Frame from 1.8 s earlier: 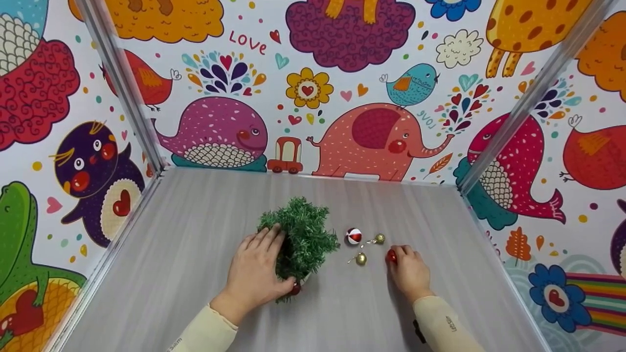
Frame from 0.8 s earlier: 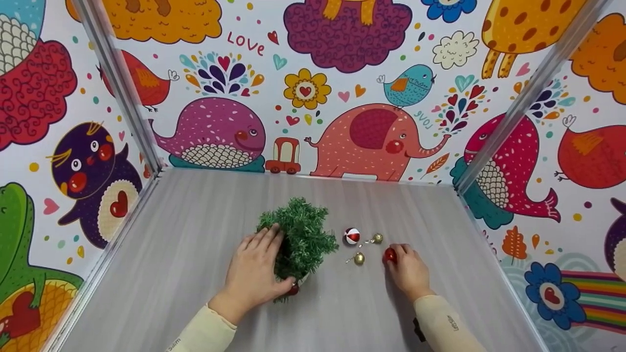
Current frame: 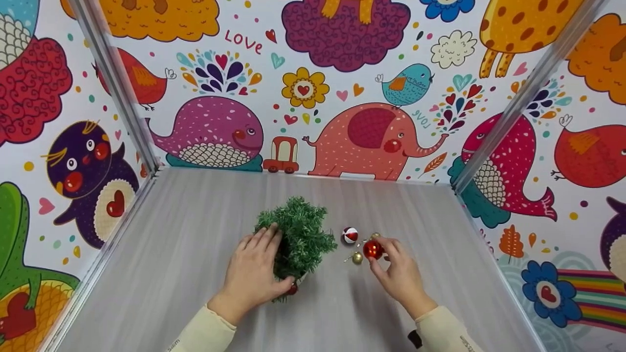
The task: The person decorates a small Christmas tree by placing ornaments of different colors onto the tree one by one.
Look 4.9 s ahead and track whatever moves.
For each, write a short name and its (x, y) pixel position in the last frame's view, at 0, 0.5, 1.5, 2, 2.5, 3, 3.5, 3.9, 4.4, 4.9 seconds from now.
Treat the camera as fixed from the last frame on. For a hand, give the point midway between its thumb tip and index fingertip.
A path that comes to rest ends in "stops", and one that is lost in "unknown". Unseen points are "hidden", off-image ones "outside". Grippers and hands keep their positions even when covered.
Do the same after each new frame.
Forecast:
large shiny red ball ornament: (373, 249) (351, 255) (330, 267) (323, 272) (320, 273) (320, 273) (322, 275) (318, 284) (289, 294) (293, 293)
left hand: (287, 258) (288, 257) (288, 258) (288, 260) (295, 282) (299, 280) (293, 277) stops
right hand: (371, 252) (350, 257) (332, 270) (324, 274) (323, 276) (324, 276) (326, 277) (324, 285) (317, 286) (312, 282)

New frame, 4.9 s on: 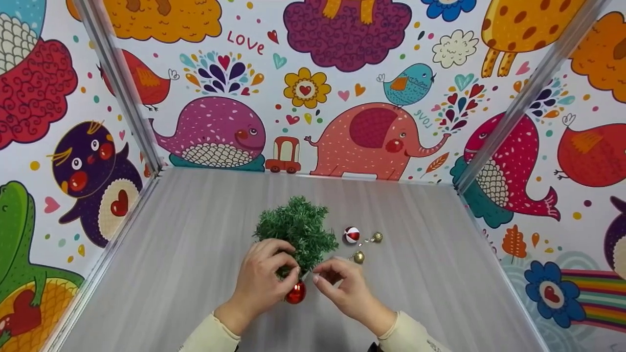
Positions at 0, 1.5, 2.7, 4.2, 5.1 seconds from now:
large shiny red ball ornament: (294, 291) (306, 283) stops
left hand: (297, 272) (292, 261) (294, 267) (292, 252) (290, 259)
right hand: (313, 281) (308, 269) (310, 273) (362, 264) (357, 262)

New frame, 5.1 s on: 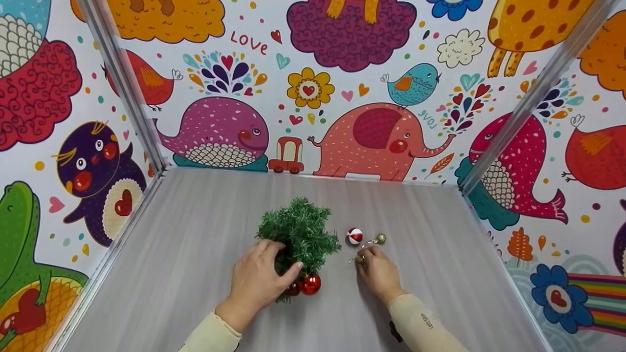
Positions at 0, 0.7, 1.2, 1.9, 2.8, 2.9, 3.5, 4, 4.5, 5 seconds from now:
large shiny red ball ornament: (310, 284) (306, 285) (293, 291) (288, 290) stops
small gold ball ornament: (361, 258) (361, 258) (361, 259) (361, 258) (360, 258) (360, 259) (363, 258) (364, 259) (348, 272) (331, 283)
left hand: (293, 261) (289, 263) (281, 264) (279, 261) stops
right hand: (360, 264) (359, 264) (359, 264) (359, 263) (360, 263) (360, 263) (362, 263) (363, 265) (349, 277) (335, 288)

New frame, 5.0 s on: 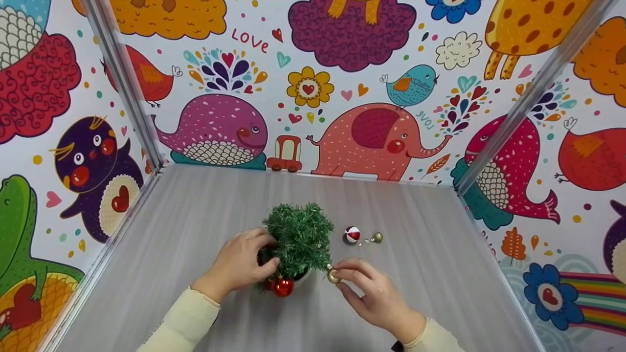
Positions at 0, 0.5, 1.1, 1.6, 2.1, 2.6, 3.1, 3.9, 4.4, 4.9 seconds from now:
small gold ball ornament: (334, 277) (322, 282) (316, 280) (316, 281) (314, 284) (304, 282) (303, 282) (303, 276) (303, 275) (301, 280)
left hand: (277, 257) (281, 254) (302, 275) (300, 272) (301, 271) (301, 270) (300, 273) (294, 266) (294, 267) (292, 271)
right hand: (335, 284) (322, 288) (316, 288) (317, 289) (317, 287) (310, 281) (307, 278) stops

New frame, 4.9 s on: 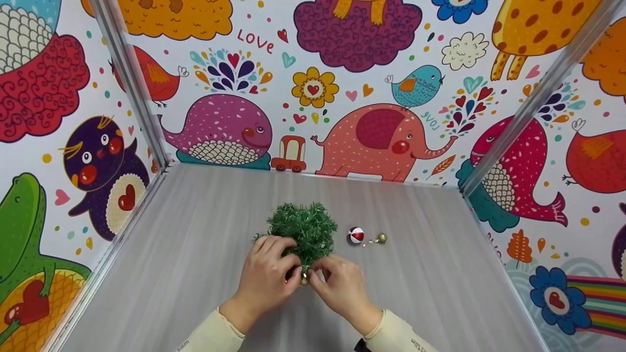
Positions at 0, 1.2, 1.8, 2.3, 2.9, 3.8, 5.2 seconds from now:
right hand: (311, 276) (318, 277) (350, 283) (379, 269) (385, 245) stops

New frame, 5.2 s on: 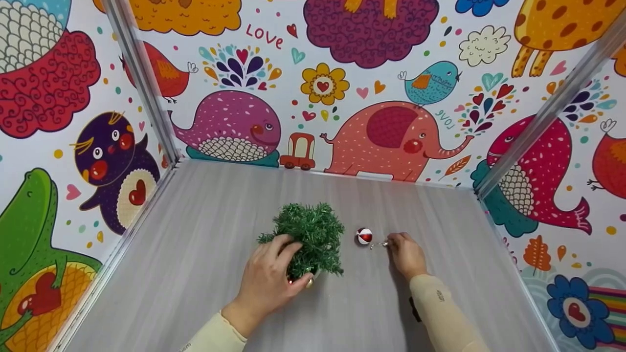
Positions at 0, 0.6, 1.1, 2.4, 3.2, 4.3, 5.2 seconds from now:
small gold ball ornament: (308, 283) (308, 283) (308, 283) (291, 280) (281, 279) (278, 278) hidden
small gold ball ornament: (392, 242) (392, 242) (392, 242) (389, 254) (371, 264) (352, 274) (337, 287)
left hand: (306, 265) (305, 264) (303, 264) (293, 261) (285, 256) (281, 255) (293, 267)
right hand: (390, 245) (390, 245) (391, 246) (383, 258) (367, 269) (352, 279) (337, 291)

